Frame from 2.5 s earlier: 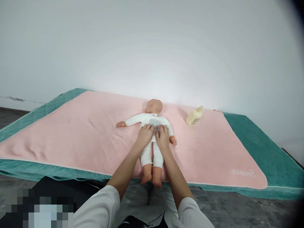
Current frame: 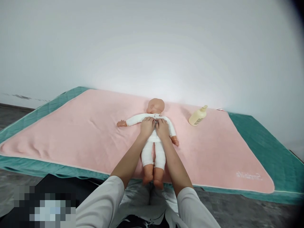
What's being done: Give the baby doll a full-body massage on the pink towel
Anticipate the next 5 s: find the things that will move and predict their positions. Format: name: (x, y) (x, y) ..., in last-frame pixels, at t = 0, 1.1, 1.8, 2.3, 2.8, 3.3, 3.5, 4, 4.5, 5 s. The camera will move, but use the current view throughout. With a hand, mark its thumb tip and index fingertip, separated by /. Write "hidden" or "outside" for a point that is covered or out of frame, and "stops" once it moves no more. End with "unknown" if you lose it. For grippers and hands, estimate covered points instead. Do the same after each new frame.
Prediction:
left hand: (154, 120)/(155, 121) (152, 126)/(154, 121) (151, 141)/(155, 140) (153, 139)/(156, 137) (154, 137)/(155, 133) (153, 138)/(154, 131) (153, 138)/(154, 130) (154, 136)/(155, 131) (155, 130)/(156, 127) (155, 129)/(155, 127)
right hand: (158, 123)/(155, 120) (160, 126)/(158, 121) (160, 142)/(155, 138) (159, 139)/(155, 135) (158, 138)/(155, 132) (159, 139)/(156, 132) (158, 138)/(157, 130) (157, 136)/(155, 131) (159, 130)/(156, 125) (159, 130)/(156, 125)

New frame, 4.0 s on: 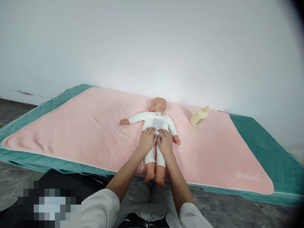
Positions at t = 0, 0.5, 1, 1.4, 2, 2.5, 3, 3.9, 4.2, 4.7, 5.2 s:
left hand: (156, 135)/(156, 130) (157, 129)/(158, 126) (157, 128)/(157, 126) (157, 124)/(159, 121) (156, 123)/(157, 121) (157, 121)/(157, 119) (156, 121)/(158, 117) (156, 126)/(158, 119) (153, 137)/(156, 133) (156, 139)/(157, 136) (156, 134)/(157, 132)
right hand: (159, 135)/(157, 130) (160, 129)/(158, 124) (161, 129)/(157, 124) (160, 126)/(158, 120) (160, 124)/(157, 121) (159, 121)/(157, 119) (159, 122)/(157, 117) (161, 124)/(160, 118) (165, 137)/(161, 131) (160, 140)/(156, 134) (159, 134)/(157, 132)

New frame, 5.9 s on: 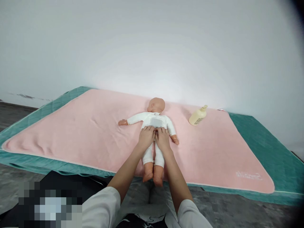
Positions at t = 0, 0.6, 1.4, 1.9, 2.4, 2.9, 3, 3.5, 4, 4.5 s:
left hand: (154, 131)/(154, 132) (155, 128)/(155, 128) (153, 124)/(154, 124) (154, 125)/(155, 120) (154, 124)/(155, 121) (155, 121)/(156, 119) stops
right hand: (157, 133)/(155, 131) (158, 129)/(155, 127) (158, 127)/(155, 123) (158, 126)/(155, 119) (157, 124)/(155, 120) (158, 122)/(156, 118) stops

